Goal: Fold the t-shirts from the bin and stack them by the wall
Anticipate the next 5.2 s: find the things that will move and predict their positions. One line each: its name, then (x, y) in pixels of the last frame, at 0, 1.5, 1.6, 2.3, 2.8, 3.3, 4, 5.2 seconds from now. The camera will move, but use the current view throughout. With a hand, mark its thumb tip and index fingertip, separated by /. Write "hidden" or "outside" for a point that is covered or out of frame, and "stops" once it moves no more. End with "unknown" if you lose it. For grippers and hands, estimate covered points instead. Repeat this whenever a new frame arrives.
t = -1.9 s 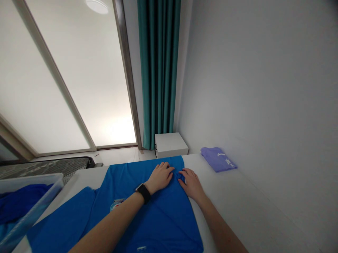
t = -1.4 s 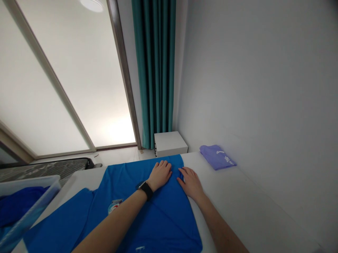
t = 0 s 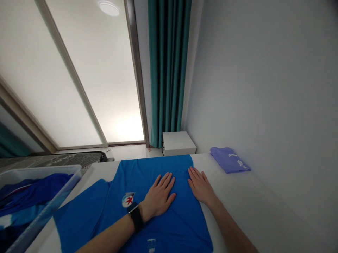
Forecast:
blue t-shirt: (156, 195) (156, 195) (156, 195) (156, 195) (151, 197) (150, 198) (151, 198) (148, 198)
left hand: (176, 195)/(177, 179) (165, 196)/(167, 179) (153, 199)/(157, 181) (87, 201)/(95, 192) (55, 199)/(68, 193) (57, 200)/(67, 191) (79, 209)/(79, 206) (102, 191)/(106, 188)
right hand: (188, 180)/(186, 170) (186, 214)/(188, 193) (187, 212)/(189, 192) (122, 226)/(117, 215) (99, 187)/(92, 190) (89, 193)/(87, 194) (101, 189)/(94, 191) (119, 181)/(120, 179)

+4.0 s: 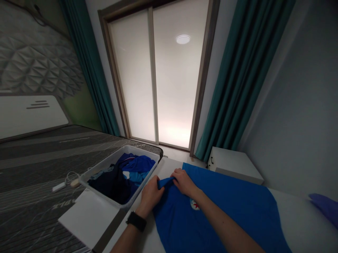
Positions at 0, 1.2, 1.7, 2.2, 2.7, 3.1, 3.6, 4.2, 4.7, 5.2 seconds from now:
blue t-shirt: (218, 212) (218, 211) (221, 213) (220, 213) (220, 213) (220, 213) (222, 214) (224, 215) stops
left hand: (160, 187)/(161, 184) (181, 182)/(183, 181) (173, 184)/(176, 183) (173, 185)/(177, 186) (181, 195)/(185, 185) (183, 176)/(184, 177) (183, 174)/(182, 178) outside/(186, 245) (165, 247)/(171, 251) (164, 244)/(169, 251)
right hand: (175, 179)/(169, 178) (188, 179)/(186, 177) (200, 190)/(195, 177) (205, 188)/(201, 177) (209, 193)/(204, 183) (212, 195)/(206, 183) (222, 194)/(214, 187) (217, 199)/(217, 201) (223, 212)/(224, 214) (226, 210)/(225, 211)

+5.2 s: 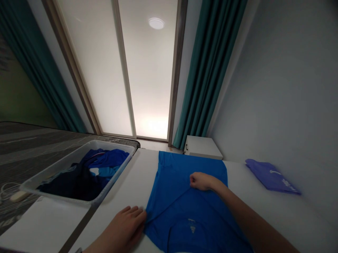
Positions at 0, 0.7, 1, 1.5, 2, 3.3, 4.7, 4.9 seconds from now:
left hand: (139, 224)/(143, 229) (185, 205)/(190, 187) (186, 206)/(188, 188) (154, 162)/(159, 162) (160, 163)/(161, 166) (185, 191)/(187, 185) (172, 197)/(178, 181) (172, 197)/(179, 180)
right hand: (193, 184)/(192, 185) (203, 188)/(204, 176) (199, 191)/(202, 178) (189, 183)/(190, 187) (185, 184)/(187, 188) (199, 191)/(194, 185) (195, 210)/(200, 191) (195, 210)/(201, 191)

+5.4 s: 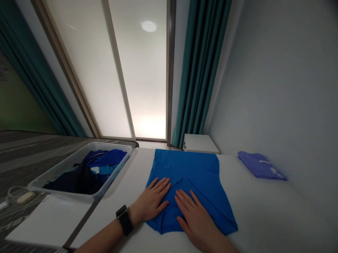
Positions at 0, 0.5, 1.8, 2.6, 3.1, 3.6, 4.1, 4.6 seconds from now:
blue t-shirt: (186, 183) (186, 183) (186, 183) (186, 183) (186, 183) (185, 185) (185, 186) (184, 193)
left hand: (168, 203)/(174, 185) (167, 227)/(174, 196) (153, 242)/(166, 228) (160, 211)/(171, 190) (162, 214)/(171, 192) (160, 210)/(170, 191) (168, 186)/(171, 172) (165, 195)/(169, 179)
right hand: (179, 215)/(174, 195) (181, 211)/(179, 191) (216, 252)/(207, 246) (194, 202)/(200, 188) (191, 209)/(198, 191) (194, 211)/(200, 193) (201, 191)/(201, 178) (202, 202)/(202, 185)

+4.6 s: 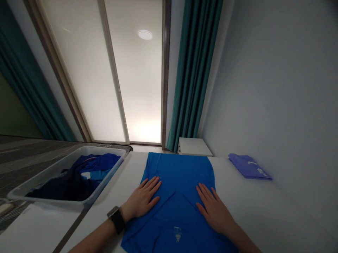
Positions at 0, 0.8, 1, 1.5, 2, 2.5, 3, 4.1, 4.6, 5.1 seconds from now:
blue t-shirt: (178, 196) (178, 202) (178, 201) (178, 203) (178, 205) (178, 204) (177, 204) (178, 202) (177, 200) (178, 203)
left hand: (159, 199)/(163, 182) (161, 180)/(162, 169) (161, 178)/(162, 168) (161, 177)/(161, 167) (158, 177)/(159, 168) (148, 159)/(146, 158) (145, 155)/(145, 158) (146, 156)/(146, 157) (143, 163)/(144, 164) (144, 159)/(144, 156)
right hand: (196, 204)/(196, 187) (193, 182)/(193, 173) (192, 181)/(192, 171) (191, 179)/(192, 170) (193, 181)/(193, 172) (206, 165)/(207, 163) (211, 161)/(211, 164) (207, 161)/(207, 163) (214, 176)/(210, 173) (209, 168)/(209, 167)

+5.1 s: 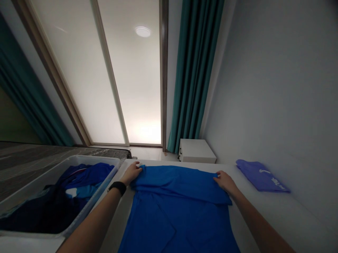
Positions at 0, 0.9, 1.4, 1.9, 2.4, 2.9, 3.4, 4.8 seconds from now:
blue t-shirt: (180, 221) (179, 219) (180, 220) (180, 222) (180, 223) (180, 222) (180, 218) (180, 213)
left hand: (141, 169)/(140, 165) (141, 154)/(140, 151) (140, 157)/(139, 156) (138, 175)/(140, 172) (134, 178)/(136, 176) (134, 181)/(132, 182) (146, 149)/(145, 148) (140, 148)/(144, 143)
right hand: (215, 178)/(215, 176) (220, 159)/(222, 159) (223, 159)/(224, 160) (221, 180)/(223, 181) (224, 180)/(225, 179) (223, 187)/(226, 190) (218, 157)/(218, 155) (218, 151)/(217, 148)

